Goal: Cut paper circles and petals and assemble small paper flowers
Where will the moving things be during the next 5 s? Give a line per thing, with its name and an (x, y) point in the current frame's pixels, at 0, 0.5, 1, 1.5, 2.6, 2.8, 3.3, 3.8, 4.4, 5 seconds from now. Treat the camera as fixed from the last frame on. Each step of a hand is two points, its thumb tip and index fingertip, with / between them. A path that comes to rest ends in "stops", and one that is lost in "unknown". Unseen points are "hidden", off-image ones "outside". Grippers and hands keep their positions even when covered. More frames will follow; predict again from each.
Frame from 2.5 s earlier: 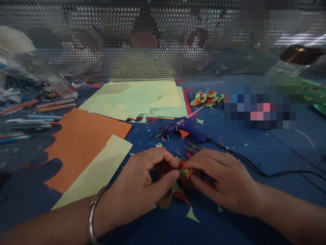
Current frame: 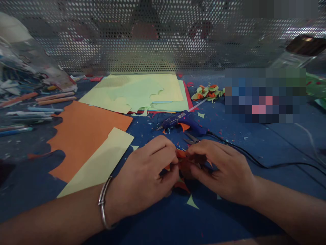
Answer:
left hand: (173, 161)/(175, 168) (171, 157)/(174, 166) (172, 158)/(174, 165) (171, 157)/(175, 163) (172, 159)/(176, 166) (174, 159)/(176, 166) (176, 156)/(176, 157) (181, 159)/(178, 155) (177, 166)/(180, 155) (179, 165)/(179, 155)
right hand: (192, 160)/(187, 156) (191, 157)/(188, 163) (189, 158)/(185, 150) (189, 158)/(185, 154) (189, 162)/(184, 160) (189, 162)/(187, 162) (192, 159)/(189, 159) (190, 160)/(188, 161) (189, 163)/(186, 166) (189, 165)/(187, 167)

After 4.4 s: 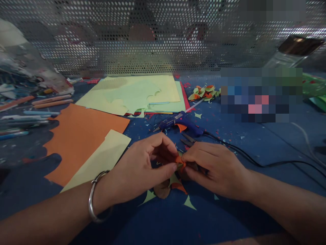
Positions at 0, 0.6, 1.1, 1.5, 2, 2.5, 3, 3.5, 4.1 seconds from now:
left hand: (173, 167)/(176, 156) (175, 166)/(175, 156) (172, 162)/(176, 157) (168, 164)/(174, 170) (168, 169)/(174, 174) (170, 169)/(175, 167) stops

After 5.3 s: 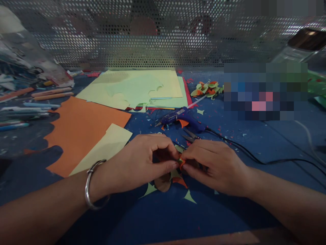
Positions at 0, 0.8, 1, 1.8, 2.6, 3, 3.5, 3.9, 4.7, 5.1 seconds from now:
left hand: (176, 163)/(175, 164) (174, 164)/(175, 164) (177, 164)/(176, 164) (172, 157)/(175, 160) (183, 160)/(177, 158) (183, 165)/(177, 159) (177, 161)/(177, 159) (170, 159)/(175, 162) (174, 164)/(175, 163) (173, 164)/(176, 164)
right hand: (184, 163)/(183, 165) (185, 163)/(182, 164) (184, 163)/(182, 164) (185, 159)/(181, 157) (186, 158)/(181, 156) (186, 158)/(182, 157) (185, 160)/(182, 158) (183, 160)/(179, 158) (184, 164)/(177, 163) (187, 166)/(180, 165)

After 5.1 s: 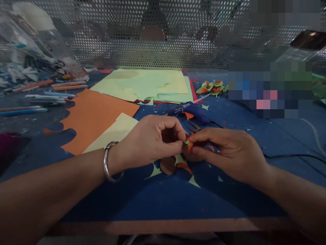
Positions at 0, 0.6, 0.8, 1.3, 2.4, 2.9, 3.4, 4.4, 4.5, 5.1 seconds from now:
left hand: (180, 144)/(182, 143) (178, 144)/(180, 148) (179, 142)/(182, 147) (178, 142)/(183, 144) (177, 145)/(183, 149) (178, 145)/(183, 146) (174, 140)/(177, 143) (173, 143)/(175, 146) stops
right hand: (192, 147)/(186, 146) (195, 145)/(189, 150) (195, 145)/(186, 147) (195, 143)/(188, 141) (197, 145)/(194, 151) (196, 145)/(196, 155) (193, 143)/(192, 151) (195, 142)/(192, 152) (192, 143)/(193, 153) (192, 144)/(190, 152)

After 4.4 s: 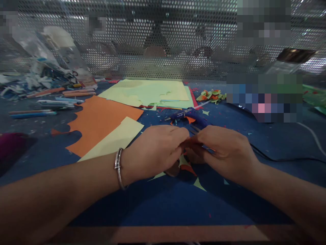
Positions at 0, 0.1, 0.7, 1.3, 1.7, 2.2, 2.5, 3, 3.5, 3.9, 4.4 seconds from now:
left hand: (177, 144)/(179, 147) (179, 144)/(179, 147) (178, 143)/(180, 147) (176, 150)/(181, 154) (177, 148)/(181, 151) (179, 150)/(184, 153) (178, 151)/(182, 153) (179, 151)/(182, 154) (178, 146)/(180, 155) (177, 143)/(180, 151) (176, 139)/(182, 145)
right hand: (199, 143)/(197, 152) (196, 143)/(197, 153) (196, 143)/(194, 152) (195, 149)/(197, 160) (195, 147)/(195, 155) (196, 147)/(198, 159) (198, 147)/(201, 161) (195, 149)/(193, 156) (198, 147)/(201, 161) (195, 143)/(197, 154) (196, 139)/(192, 147)

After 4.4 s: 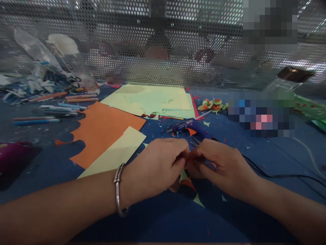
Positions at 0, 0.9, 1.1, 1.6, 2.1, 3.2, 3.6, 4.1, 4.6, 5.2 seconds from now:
small orange and green paper flower: (190, 157) (178, 151) (170, 137) (163, 131) (166, 133) (165, 132) (165, 132) (165, 131) (169, 126) (175, 134)
blue hot glue gun: (191, 125) (191, 125) (188, 125) (189, 124) (190, 122) (189, 120) (189, 119) (189, 118) (194, 120) (193, 118)
left hand: (179, 157)/(184, 164) (168, 149)/(173, 154) (162, 137)/(165, 141) (155, 133)/(155, 137) (157, 134)/(159, 138) (158, 133)/(160, 138) (158, 132)/(159, 137) (157, 132)/(158, 137) (160, 129)/(162, 129) (166, 136)/(170, 136)
right hand: (198, 158)/(194, 165) (187, 142)/(183, 144) (191, 131)/(195, 123) (194, 129)/(197, 124) (197, 129)/(200, 124) (199, 127)/(205, 130) (198, 127)/(205, 131) (198, 127)/(205, 130) (200, 128)/(207, 128) (195, 150)/(193, 156)

